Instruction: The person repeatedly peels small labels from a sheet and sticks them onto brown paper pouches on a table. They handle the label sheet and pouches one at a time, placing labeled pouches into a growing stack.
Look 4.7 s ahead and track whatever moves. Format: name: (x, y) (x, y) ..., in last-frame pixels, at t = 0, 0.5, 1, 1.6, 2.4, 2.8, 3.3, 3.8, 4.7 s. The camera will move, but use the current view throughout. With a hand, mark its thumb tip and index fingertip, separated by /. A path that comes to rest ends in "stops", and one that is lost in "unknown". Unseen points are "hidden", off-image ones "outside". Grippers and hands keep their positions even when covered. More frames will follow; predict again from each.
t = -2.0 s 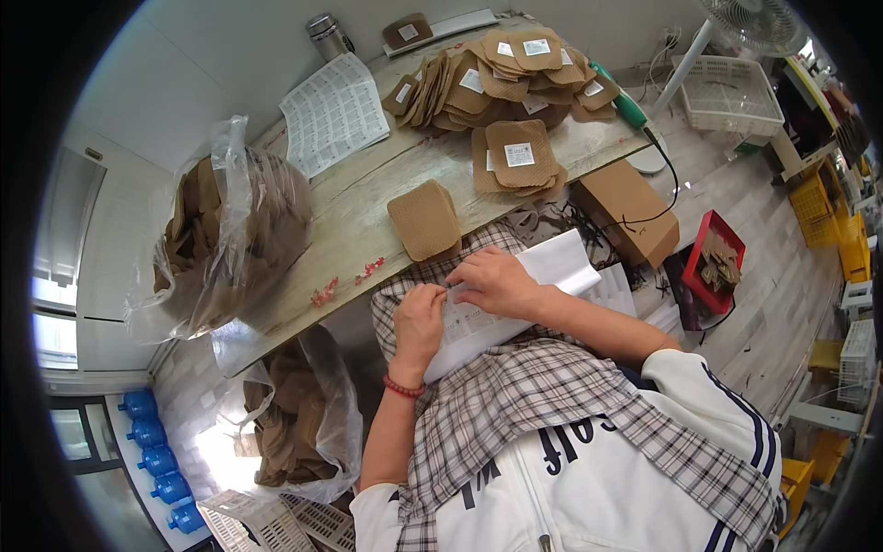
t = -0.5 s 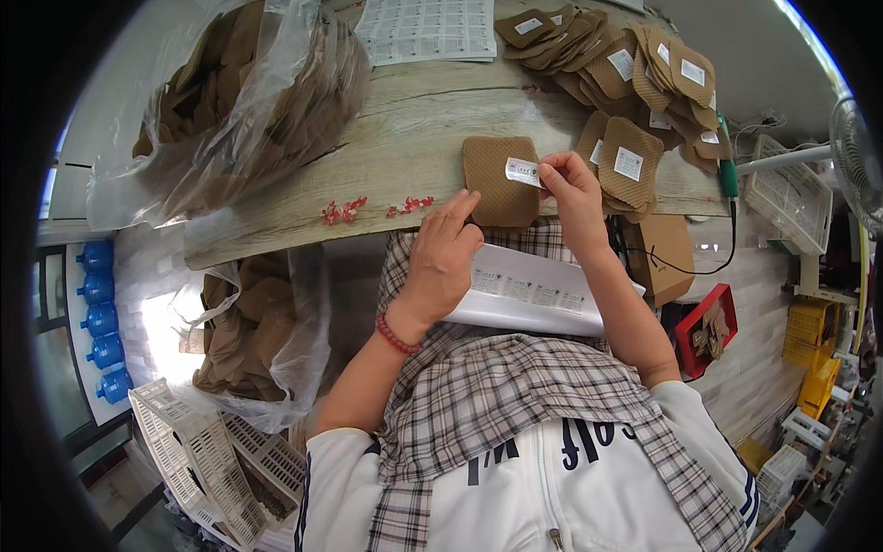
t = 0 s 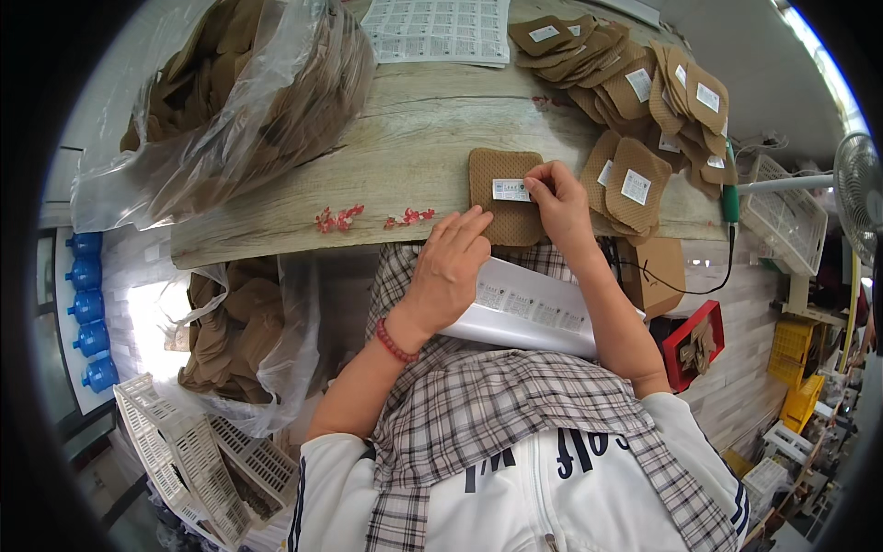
brown paper pouch: (505, 196) (505, 196) (505, 196) (501, 193) (611, 174) (617, 169) stops
small white label: (510, 190) (509, 189) (500, 197) (502, 189) (608, 169) (617, 170) stops
small white label: hidden hidden hidden hidden hidden (451, 272) (448, 274) (450, 275) (513, 185)
left hand: (479, 255)/(480, 251) (480, 251)/(479, 251) (480, 252)/(482, 251) (482, 250)/(482, 247) (467, 256)/(464, 252) (441, 267)/(443, 263) (433, 262)/(442, 264) (439, 258)/(446, 267) (467, 263)/(472, 260)
right hand: (528, 179)/(531, 180) (525, 182)/(531, 180) (518, 190)/(524, 173) (531, 171)/(537, 168) (597, 188)/(619, 158) (478, 271)/(476, 266) (475, 271)/(481, 267) (468, 283)/(471, 283) (531, 179)/(532, 180)

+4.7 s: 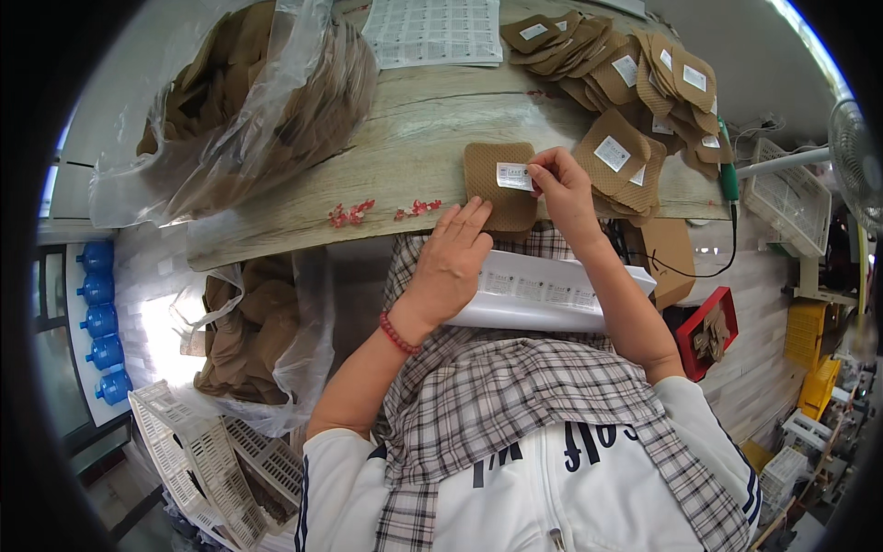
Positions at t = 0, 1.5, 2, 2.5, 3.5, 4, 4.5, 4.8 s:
white label backing sheet: (538, 293) (538, 293) (538, 293) (538, 293) (508, 297) (489, 299) (500, 320) (508, 322)
brown paper pouch: (499, 185) (499, 185) (499, 183) (511, 172) (630, 153) stops
small white label: (515, 175) (501, 189) (502, 184) (512, 169) (634, 154) stops
left hand: (474, 248)/(479, 246) (484, 246)/(486, 241) (478, 247)/(485, 242) (485, 239)/(483, 238) (398, 267)/(396, 252) (379, 299)/(376, 297) (397, 330)/(393, 296) (392, 325)/(395, 301)
right hand: (530, 167)/(531, 168) (517, 182)/(519, 167) (525, 170)/(526, 162) (533, 151)/(539, 143) (594, 279)/(617, 248) (588, 284)/(600, 284) (596, 305)/(595, 270) (605, 295)/(604, 272)

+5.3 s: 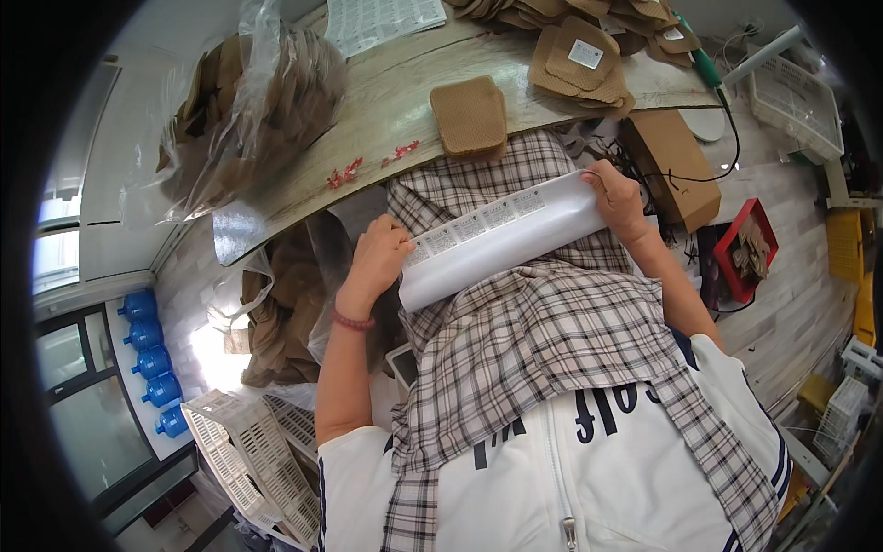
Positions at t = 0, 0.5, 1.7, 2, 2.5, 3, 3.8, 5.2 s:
white label backing sheet: (499, 239) (505, 231) (493, 206) stops
brown paper pouch: (468, 116) (468, 116) (468, 116) (468, 116) (468, 116) (468, 116) (476, 121) (573, 57)
small white label: hidden hidden (523, 120) (491, 118) (494, 122) (486, 122) (485, 124) (569, 56)
left hand: (410, 240)/(406, 239) (476, 208)/(476, 206) (467, 181)/(463, 181) (467, 172)/(466, 175) (466, 173)/(468, 175) (467, 170)/(467, 173) (466, 175)/(466, 179) (486, 185)/(479, 190)
right hand: (585, 173)/(590, 172) (585, 176)/(580, 162) (531, 104)/(532, 107) (494, 99)/(499, 104) (496, 105)/(500, 105) (494, 107)/(499, 105) (500, 100)/(494, 84) (514, 180)/(510, 169)

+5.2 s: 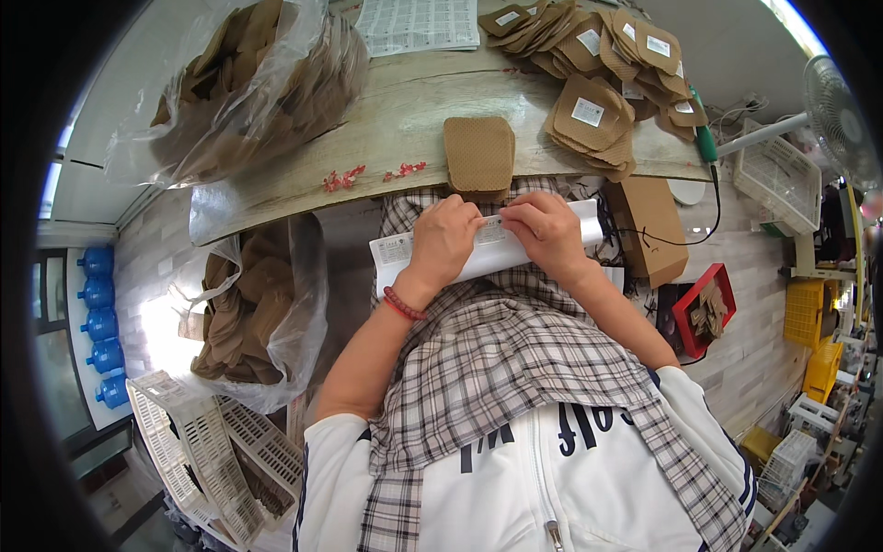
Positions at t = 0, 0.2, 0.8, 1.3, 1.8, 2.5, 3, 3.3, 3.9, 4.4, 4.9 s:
white label backing sheet: (488, 246) (485, 253) (487, 236) (487, 236) (487, 236) (487, 236) (487, 236) (487, 236) (495, 242) (497, 245) (507, 242)
brown paper pouch: (479, 153) (479, 153) (479, 153) (479, 153) (479, 153) (479, 153) (478, 153) (530, 110) (592, 96) stops
small white label: (490, 228) (487, 235) (510, 162) (485, 158) (482, 156) (479, 157) (481, 151) (530, 110) (592, 94) stops
small white label: hidden hidden hidden hidden hidden hidden hidden hidden (476, 230) (473, 226) (496, 146)
left hand: (482, 222)/(474, 225) (478, 228)/(473, 231) (463, 211)/(460, 210) (465, 209)/(464, 208) (467, 206)/(464, 206) (469, 209)/(465, 209) (473, 211)/(469, 207) (474, 210)/(469, 208) (462, 220)/(458, 217) (446, 220)/(446, 221) (460, 208)/(461, 205)
right hand: (510, 222)/(509, 212) (507, 230)/(507, 226) (523, 157)/(524, 158) (497, 146)/(501, 149) (495, 147)/(500, 147) (502, 140)/(499, 125) (503, 132)/(510, 126) (566, 97)/(569, 96) (493, 220)/(493, 210) (494, 227)/(496, 226) (510, 140)/(509, 143)

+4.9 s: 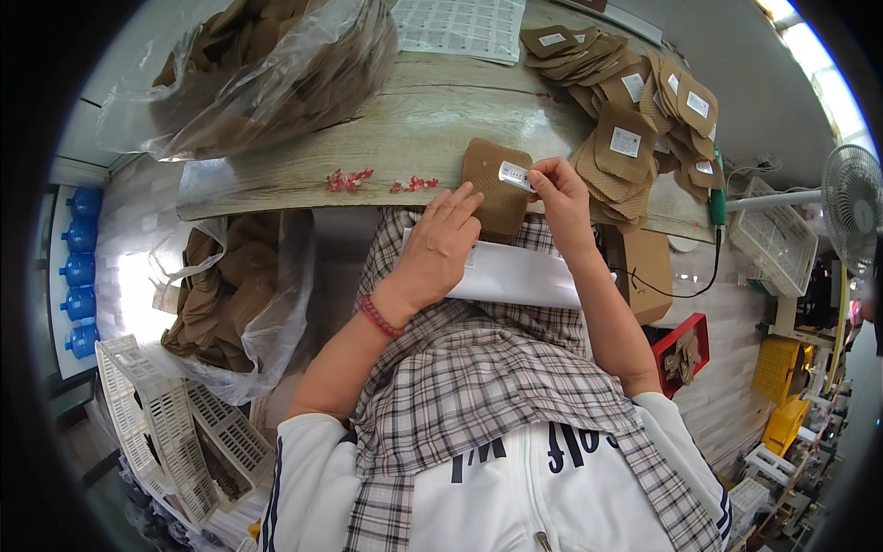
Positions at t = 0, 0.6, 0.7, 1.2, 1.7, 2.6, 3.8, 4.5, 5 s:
white label backing sheet: (502, 272) (502, 272) (502, 272) (502, 272) (502, 272) (502, 272) (519, 283) stops
brown paper pouch: (495, 186) (495, 186) (495, 186) (495, 186) (495, 186) (496, 183) (611, 162) stops
small white label: (516, 175) (501, 186) (500, 187) (498, 191) (494, 187) (498, 179) (611, 162) stops
small white label: hidden hidden hidden hidden hidden hidden hidden (468, 265) (521, 186)
left hand: (468, 236)/(469, 233) (466, 237)/(470, 231) (466, 237)/(470, 231) (466, 239)/(474, 232) (468, 238)/(468, 235) (464, 239)/(460, 240) (473, 252)/(473, 250) (444, 250)/(445, 249) (469, 239)/(471, 238)
right hand: (532, 173)/(530, 176) (516, 180)/(520, 179) (516, 180)/(520, 179) (513, 183)/(519, 180) (521, 172)/(533, 152) (531, 156)/(536, 153) (528, 224)/(539, 201) (489, 276)/(488, 272) (535, 183)/(535, 186)

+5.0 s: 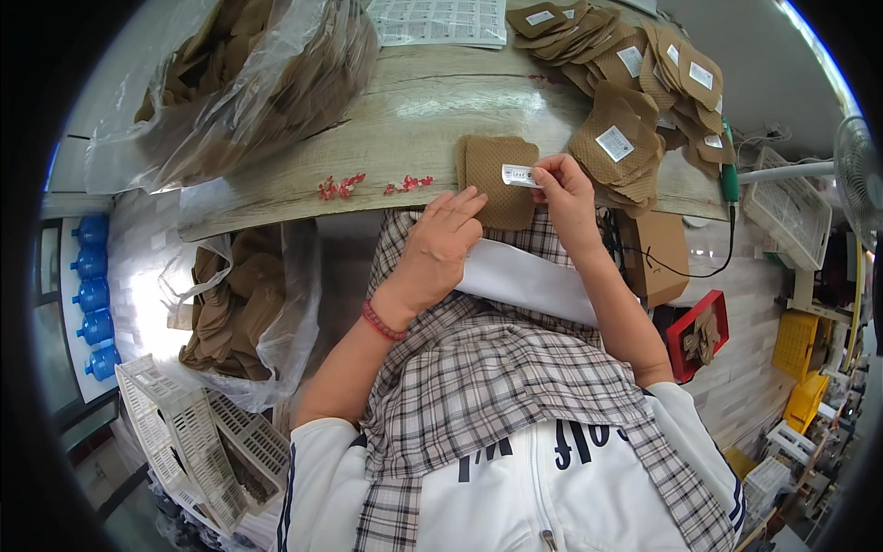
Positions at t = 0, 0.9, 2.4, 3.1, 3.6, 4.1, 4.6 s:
brown paper pouch: (501, 181) (501, 181) (488, 176) (491, 169) (606, 124) (608, 136) (608, 136)
small white label: (520, 175) (501, 178) (488, 175) (493, 170) (606, 121) (607, 135) (607, 135)
left hand: (469, 236)/(471, 235) (472, 232)/(475, 231) (470, 236)/(467, 234) (474, 229)/(471, 225) (469, 230)/(466, 223) (439, 250)/(442, 248) (433, 246)/(441, 254)
right hand: (534, 172)/(534, 174) (521, 174)/(526, 172) (523, 156)/(528, 150) (498, 152)/(520, 132) (613, 107)/(630, 96) (474, 252)/(471, 245) (480, 265)/(466, 256)

